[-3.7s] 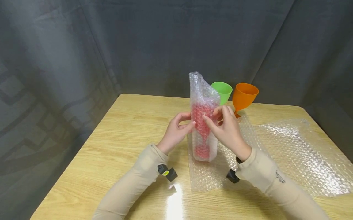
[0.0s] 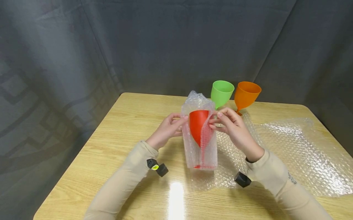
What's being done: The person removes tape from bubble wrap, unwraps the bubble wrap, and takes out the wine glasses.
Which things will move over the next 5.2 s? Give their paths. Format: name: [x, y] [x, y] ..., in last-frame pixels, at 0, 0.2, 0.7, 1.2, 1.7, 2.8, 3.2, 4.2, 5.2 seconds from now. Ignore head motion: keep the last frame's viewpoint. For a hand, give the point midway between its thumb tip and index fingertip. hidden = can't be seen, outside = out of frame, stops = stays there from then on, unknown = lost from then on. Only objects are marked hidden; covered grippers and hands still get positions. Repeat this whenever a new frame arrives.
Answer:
red plastic wine glass: [200, 134] [199, 136] [200, 139] [199, 141] [200, 141] [204, 141] stops
clear bubble wrap sheet: [199, 133] [198, 134] [193, 136] [195, 140] [195, 142] stops
left hand: [188, 119] [185, 120] [181, 122] [174, 126] [168, 131] [162, 134] [161, 136] stops
right hand: [219, 116] [219, 117] [218, 119] [222, 122] [227, 128] [230, 141] [229, 143] [211, 144] [206, 146]

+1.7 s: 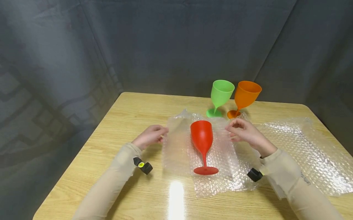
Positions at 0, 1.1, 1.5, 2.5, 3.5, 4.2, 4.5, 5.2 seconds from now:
red plastic wine glass: [202, 142] [207, 143] [207, 143] [206, 143] [206, 142] [209, 139] [210, 137] [213, 130]
left hand: [169, 132] [163, 135] stops
right hand: [230, 129] [233, 143] [232, 144] [214, 146] [210, 148] [212, 142] [213, 140] [214, 132]

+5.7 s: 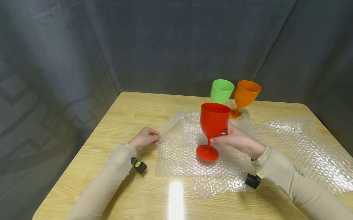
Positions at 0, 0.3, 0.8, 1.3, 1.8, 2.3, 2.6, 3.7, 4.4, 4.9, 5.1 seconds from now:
red plastic wine glass: [213, 128] [213, 126] [212, 124] [211, 122] [211, 120] [211, 117] [211, 117] [210, 114] [210, 112] stops
right hand: [213, 130] [212, 129] [212, 128] [211, 126] [210, 124] [210, 121] [210, 120] [210, 117] [209, 116] stops

